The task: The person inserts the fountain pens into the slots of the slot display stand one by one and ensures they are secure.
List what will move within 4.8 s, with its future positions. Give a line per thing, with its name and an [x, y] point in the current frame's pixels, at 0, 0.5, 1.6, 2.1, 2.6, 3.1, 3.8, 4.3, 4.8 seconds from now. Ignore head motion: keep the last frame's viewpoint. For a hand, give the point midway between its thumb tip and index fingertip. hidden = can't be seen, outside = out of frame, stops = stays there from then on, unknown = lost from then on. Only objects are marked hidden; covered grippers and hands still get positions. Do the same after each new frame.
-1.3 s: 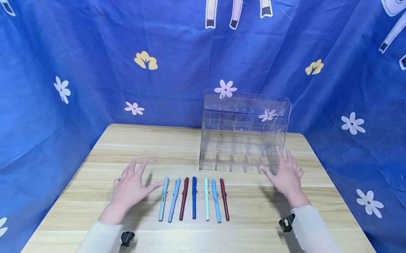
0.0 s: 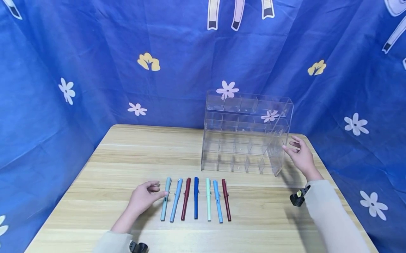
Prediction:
pale teal fountain pen: [166, 199] [166, 199] [162, 196] [158, 180] [168, 161] [184, 137] [206, 115] [223, 112] [232, 115]
left hand: [151, 188] [156, 192] [152, 189] [149, 172] [155, 154] [169, 131] [189, 110] [205, 108] [215, 112]

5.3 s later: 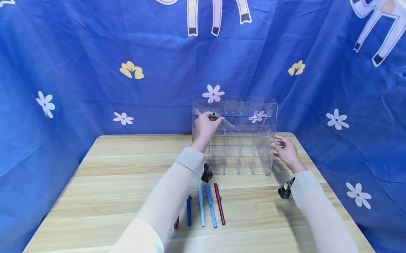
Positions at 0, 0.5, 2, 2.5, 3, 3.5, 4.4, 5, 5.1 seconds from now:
left hand: [210, 118] [214, 121] [211, 118] [210, 117] [210, 117] [209, 117] [176, 123] [157, 155] [156, 160]

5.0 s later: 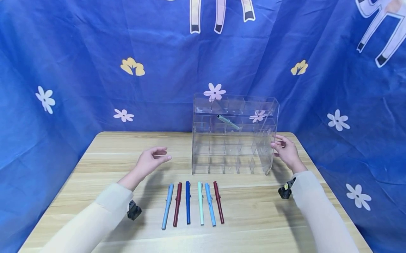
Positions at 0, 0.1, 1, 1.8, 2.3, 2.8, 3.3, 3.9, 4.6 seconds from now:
light blue fountain pen: [167, 206] [167, 206] [167, 206] [162, 207] [159, 201] [166, 181] [180, 149] [190, 121] [203, 117]
left hand: [157, 153] [156, 158] [158, 189] [156, 193] [155, 186] [156, 165] [158, 140] [166, 118] [182, 115]

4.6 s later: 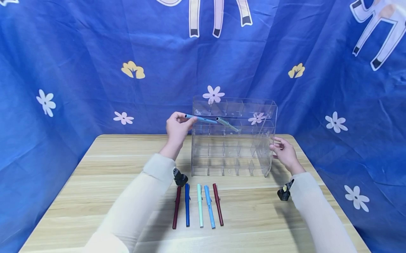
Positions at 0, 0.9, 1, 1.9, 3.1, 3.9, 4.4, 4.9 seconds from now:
light blue fountain pen: [202, 119] [210, 122] stops
left hand: [181, 118] [192, 120] [192, 120] [192, 117] [192, 116] [192, 116] [192, 116] [181, 112]

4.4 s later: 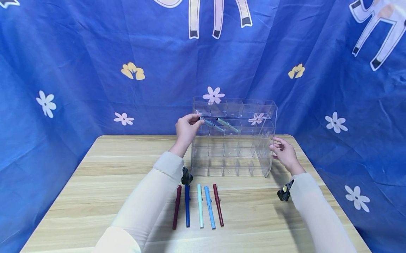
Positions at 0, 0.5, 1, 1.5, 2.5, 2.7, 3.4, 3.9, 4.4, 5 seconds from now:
dark red fountain pen: [177, 207] [177, 207] [177, 207] [177, 207] [177, 207] [177, 207] [169, 205] [166, 204] [168, 195] [179, 169]
left hand: [192, 117] [181, 113] [156, 124] [153, 151] [165, 191] [166, 192] [166, 195] [163, 194] [163, 183] [162, 158]

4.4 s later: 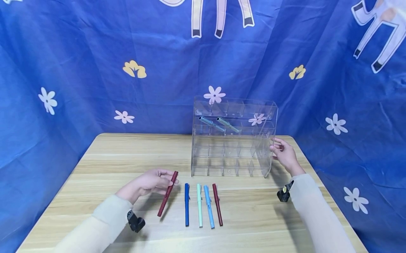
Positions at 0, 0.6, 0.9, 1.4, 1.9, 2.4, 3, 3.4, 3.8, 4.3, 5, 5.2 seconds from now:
dark red fountain pen: [167, 194] [180, 168] [183, 150] [181, 124] [184, 119] [192, 121] [196, 122] stops
left hand: [163, 181] [163, 156] [163, 142] [161, 120] [166, 116] [175, 118] [181, 118] [184, 121] [186, 120] [180, 115] stops

